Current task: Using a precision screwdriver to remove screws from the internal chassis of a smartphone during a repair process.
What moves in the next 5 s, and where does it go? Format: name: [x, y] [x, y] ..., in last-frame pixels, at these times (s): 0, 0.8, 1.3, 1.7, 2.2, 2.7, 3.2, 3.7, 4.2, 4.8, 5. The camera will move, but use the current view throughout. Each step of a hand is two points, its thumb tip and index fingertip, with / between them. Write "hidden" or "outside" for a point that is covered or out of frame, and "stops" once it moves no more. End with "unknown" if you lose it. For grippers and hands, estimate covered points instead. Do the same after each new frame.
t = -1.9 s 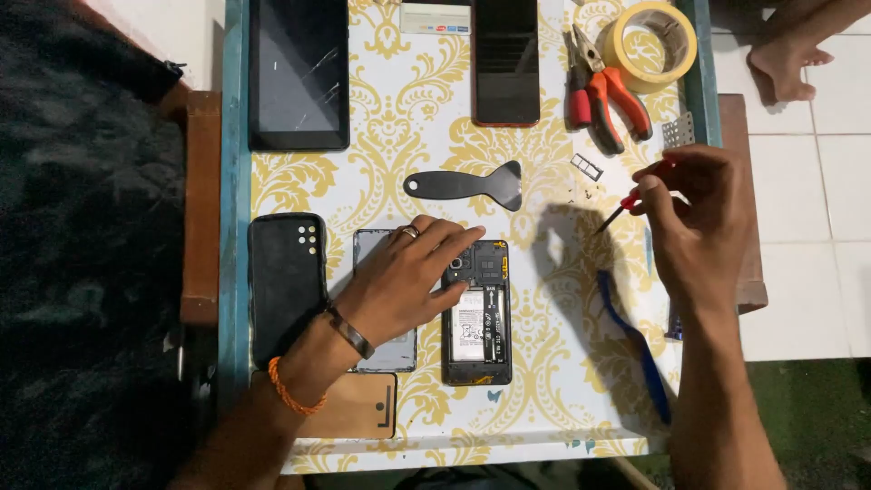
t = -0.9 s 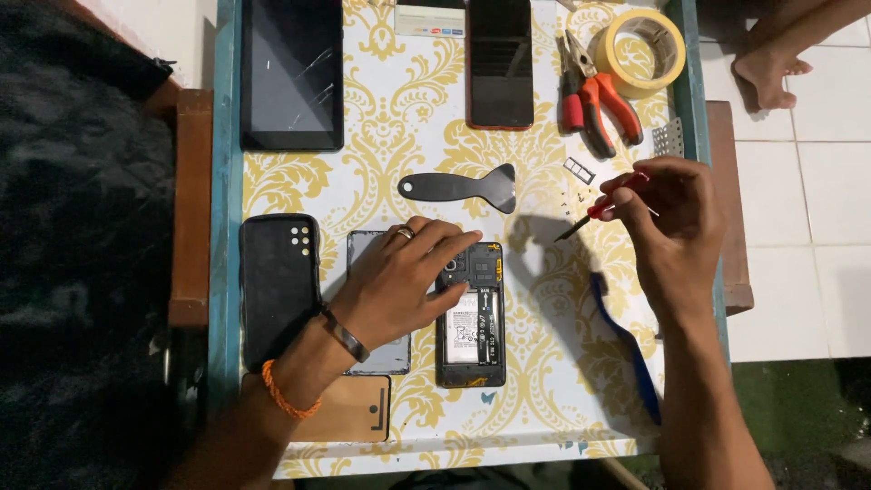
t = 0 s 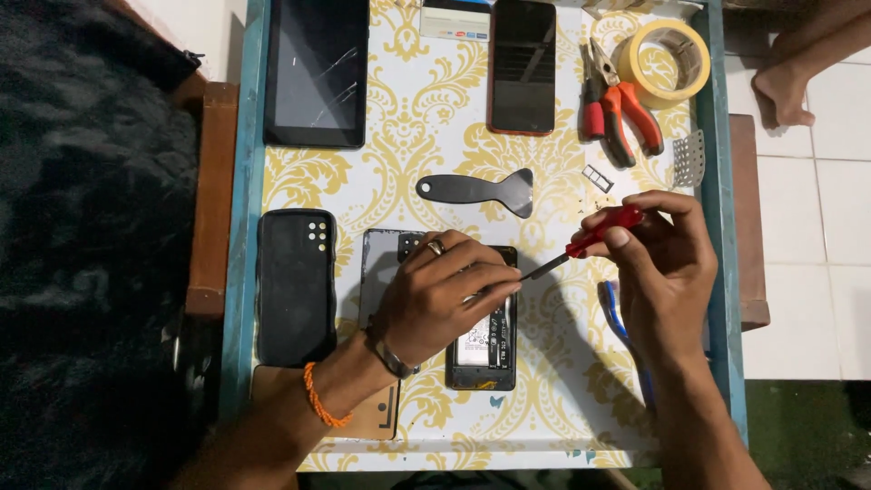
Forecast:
red-handled precision screwdriver: [582, 245] [586, 260] [588, 252] [588, 254] [598, 246] [583, 237] [508, 264] [488, 270] [477, 277] [470, 279] [468, 281]
left hand: [519, 279]/[516, 277] [516, 278]/[508, 269] [506, 266]/[507, 259] [509, 271]/[507, 259] [466, 242]/[477, 225] [453, 275]/[473, 239] [445, 275]/[472, 240] [444, 276]/[470, 240] [447, 274]/[470, 241] [467, 292]/[459, 267] [473, 297]/[459, 271]
right hand: [612, 229]/[631, 206] [609, 263]/[652, 240] [618, 252]/[661, 237] [621, 254]/[659, 237] [629, 241]/[675, 230] [604, 231]/[646, 217] [516, 280]/[539, 250] [494, 286]/[511, 256] [483, 288]/[501, 257] [452, 296]/[477, 265] [448, 304]/[475, 269]

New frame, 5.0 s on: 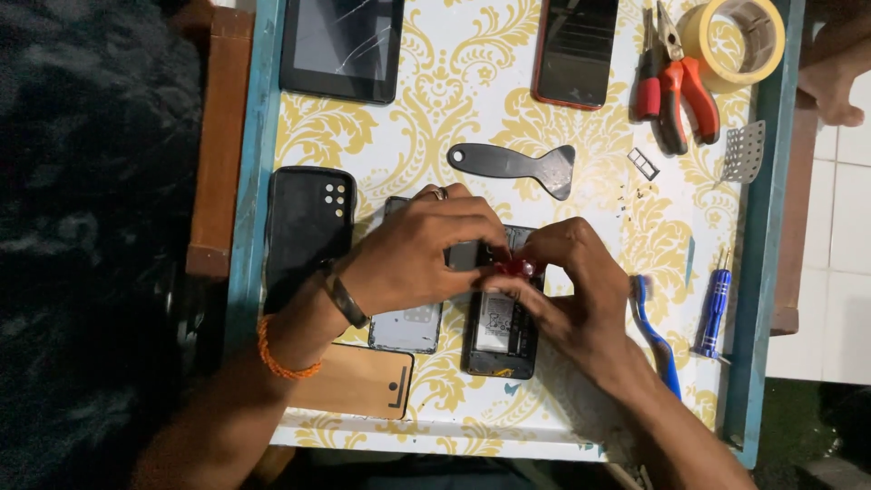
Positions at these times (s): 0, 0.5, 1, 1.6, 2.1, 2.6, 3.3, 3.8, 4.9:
left hand: [513, 285]/[500, 255] [512, 284]/[506, 261] [516, 283]/[504, 255] [514, 281]/[502, 256] [514, 283]/[503, 260] [509, 273]/[498, 261] [502, 270]/[496, 270] [496, 267]/[494, 262] [510, 271]/[500, 261]
right hand: [486, 291]/[521, 256] [502, 288]/[526, 264] [507, 290]/[522, 262] [502, 289]/[533, 262] [510, 288]/[512, 265] [526, 278]/[513, 260] [515, 279]/[513, 268] [529, 277]/[510, 262] [512, 290]/[512, 256]

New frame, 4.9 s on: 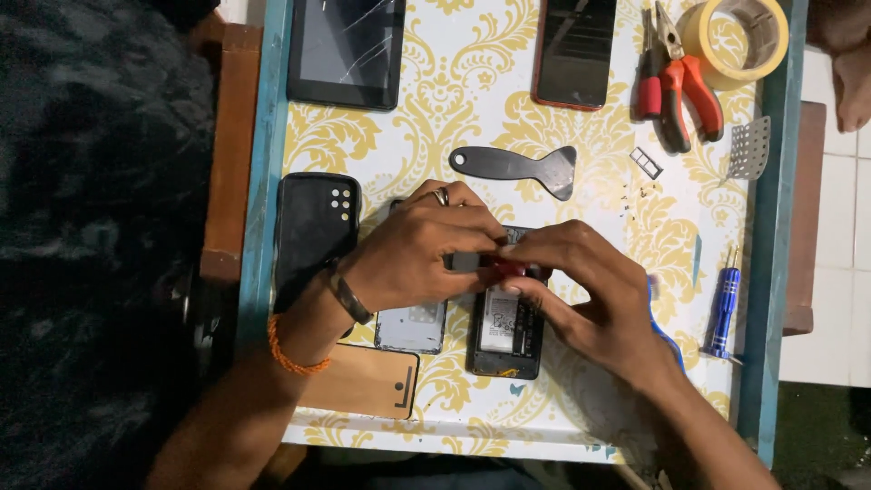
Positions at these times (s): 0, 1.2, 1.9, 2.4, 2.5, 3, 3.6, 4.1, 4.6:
left hand: [509, 270]/[499, 260] [488, 290]/[521, 230] [484, 285]/[521, 230] [486, 285]/[523, 229] [486, 287]/[523, 229] [481, 286]/[523, 228] [472, 282]/[521, 229] [474, 283]/[522, 229] [479, 285]/[522, 229]

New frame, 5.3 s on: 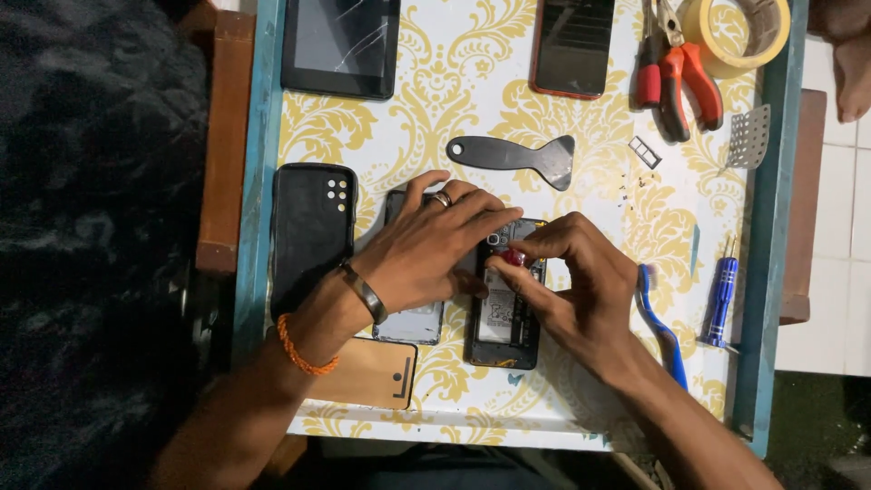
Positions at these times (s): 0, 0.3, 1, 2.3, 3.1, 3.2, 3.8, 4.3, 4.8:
red-handled precision screwdriver: [509, 257] [512, 254] [753, 156] [633, 217] [627, 227] [624, 230] [616, 232] [608, 242] [616, 242]
left hand: [459, 267]/[520, 215] [475, 273]/[520, 214] [490, 299]/[520, 218] [543, 254]/[534, 225] [536, 242]/[531, 231] stops
right hand: [490, 268]/[520, 250] [492, 267]/[519, 249] [817, 128]/[819, 129] [690, 201]/[704, 189] [681, 216]/[700, 201] [680, 219]/[699, 204] [660, 224]/[687, 211] [643, 244]/[666, 224] [658, 247]/[684, 222]

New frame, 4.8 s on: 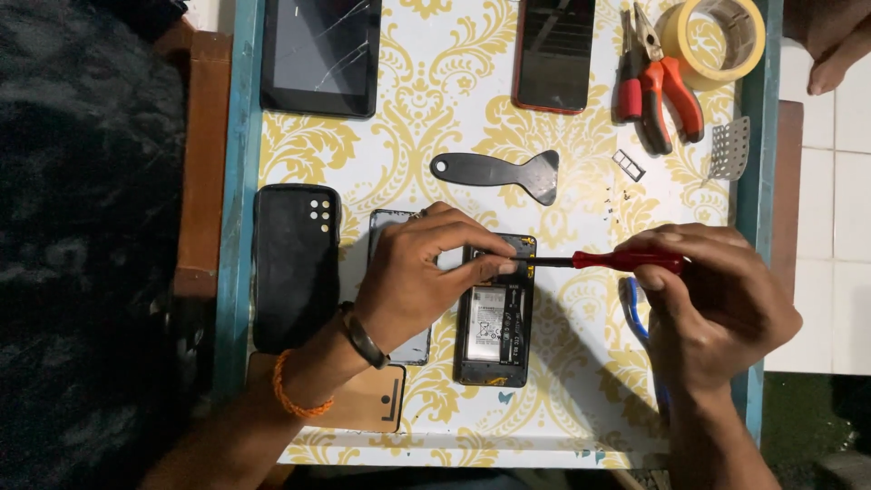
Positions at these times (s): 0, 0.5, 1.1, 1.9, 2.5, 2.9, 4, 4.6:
red-handled precision screwdriver: [599, 261] [608, 269] [606, 267] [589, 274] [581, 276] [573, 276] [551, 281] [555, 287]
left hand: [516, 265]/[510, 255] [519, 275]/[514, 259] [515, 264]/[517, 253] [485, 269]/[508, 262] [482, 272]/[506, 264] [483, 273]/[505, 264] [537, 288]/[550, 270] [558, 299]/[549, 276]
right hand: [640, 267]/[665, 241] [655, 271]/[684, 256] [655, 279]/[681, 249] [607, 273]/[624, 253] [594, 281]/[615, 263] [585, 280]/[603, 265] [571, 294]/[565, 267] [562, 307]/[561, 274]

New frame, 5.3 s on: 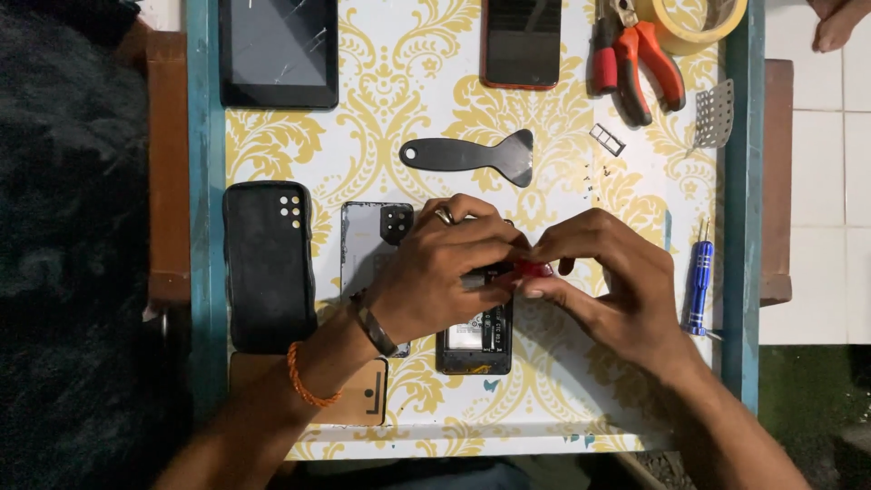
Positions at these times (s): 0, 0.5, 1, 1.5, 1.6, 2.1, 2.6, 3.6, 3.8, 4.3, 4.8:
left hand: [530, 282]/[518, 262] [532, 282]/[519, 257] [526, 278]/[525, 259] [534, 276]/[521, 265] [524, 276]/[518, 260] [533, 275]/[521, 267] [532, 274]/[528, 259] [465, 255]/[498, 233] stops
right hand: [522, 293]/[537, 256] [528, 294]/[526, 252] [532, 282]/[529, 246] [523, 302]/[544, 260] [543, 283]/[531, 253] [531, 292]/[542, 259] [529, 286]/[551, 255] [530, 297]/[556, 261] [523, 290]/[531, 261] [525, 296]/[526, 266] [522, 281]/[541, 256]

